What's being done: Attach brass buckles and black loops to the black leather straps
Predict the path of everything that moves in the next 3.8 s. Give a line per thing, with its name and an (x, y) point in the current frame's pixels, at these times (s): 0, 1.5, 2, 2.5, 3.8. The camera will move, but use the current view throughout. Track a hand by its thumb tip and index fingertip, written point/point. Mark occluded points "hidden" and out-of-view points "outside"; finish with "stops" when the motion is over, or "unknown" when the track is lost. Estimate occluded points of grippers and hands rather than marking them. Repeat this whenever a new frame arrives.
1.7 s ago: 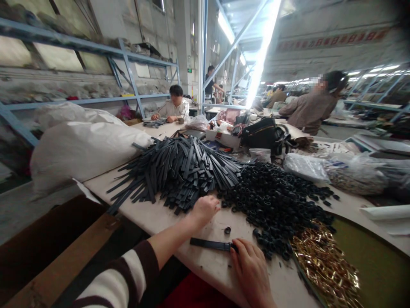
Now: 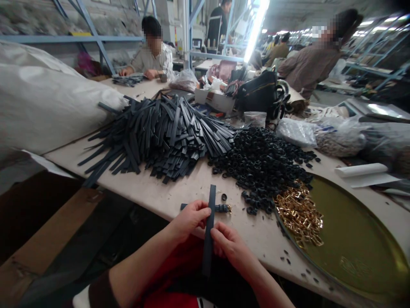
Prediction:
black leather strap: (209, 229) hidden hidden (222, 223) (237, 230)

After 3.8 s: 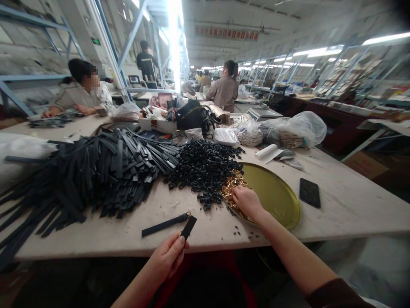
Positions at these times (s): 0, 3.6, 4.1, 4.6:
black leather strap: (187, 229) hidden hidden (183, 239)

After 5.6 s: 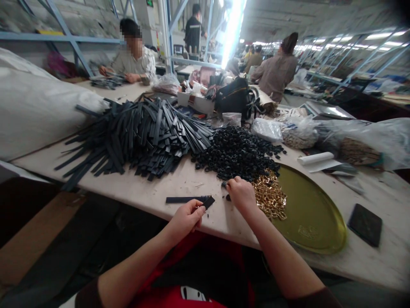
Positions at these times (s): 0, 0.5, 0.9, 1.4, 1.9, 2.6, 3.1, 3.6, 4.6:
black leather strap: (206, 204) (205, 216) (208, 219) (206, 213) (209, 219) (203, 240) (204, 226) (207, 249) (184, 202)
brass buckle: hidden hidden hidden hidden (205, 218) (212, 227) (218, 221) hidden hidden
small black loop: (225, 184) (212, 212) (214, 216) hidden hidden hidden hidden hidden hidden
left hand: (205, 206)/(204, 211) (205, 218)/(205, 223) (205, 223)/(209, 227) (207, 214)/(208, 222) (205, 219)/(205, 214) (207, 237)/(209, 232) (204, 233)/(205, 233) (208, 257)/(210, 248) (183, 171)/(184, 171)
right hand: (227, 185)/(227, 188) (214, 207)/(207, 210) (215, 211)/(204, 212) (213, 209)/(211, 209) (220, 215)/(212, 219) (208, 238)/(211, 231) (210, 220)/(217, 222) (212, 252)/(210, 253) (197, 191)/(196, 191)

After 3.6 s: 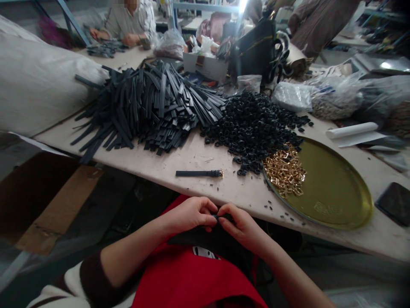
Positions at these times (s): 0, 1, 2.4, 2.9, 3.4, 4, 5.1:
black leather strap: (216, 216) (192, 176) stops
black leather strap: hidden (187, 133) (218, 215) (198, 199) (199, 202) (228, 185) (232, 175)
small black loop: hidden hidden hidden hidden (238, 172) (236, 180) hidden
left hand: (217, 223)/(218, 216) (191, 144)/(191, 144) (217, 186)/(213, 182) (211, 178)/(208, 179) (213, 182)/(211, 183) (227, 187)/(221, 195) (230, 178)/(227, 183)
right hand: (220, 219)/(218, 220) (205, 164)/(204, 164) (216, 194)/(214, 199) (244, 173)/(242, 174) (240, 178)/(240, 178) (242, 177)/(237, 173) (279, 162)/(277, 167)

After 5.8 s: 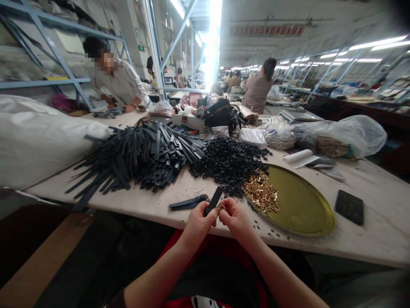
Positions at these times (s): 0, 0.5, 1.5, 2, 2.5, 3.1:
black leather strap: (213, 202) (211, 202) (219, 213) (221, 222) (210, 207) (203, 188)
brass buckle: (220, 207) (215, 209) (212, 214) (211, 222) hidden hidden
left hand: (217, 209)/(216, 214) (215, 207)/(213, 214) (214, 216)/(213, 223) (218, 228)/(209, 235) (209, 206)/(210, 211) (202, 187)/(202, 191)
right hand: (217, 207)/(220, 209) (215, 211)/(215, 208) (219, 210)/(217, 216) (215, 227)/(217, 230) (221, 186)/(221, 185) (221, 179)/(220, 183)

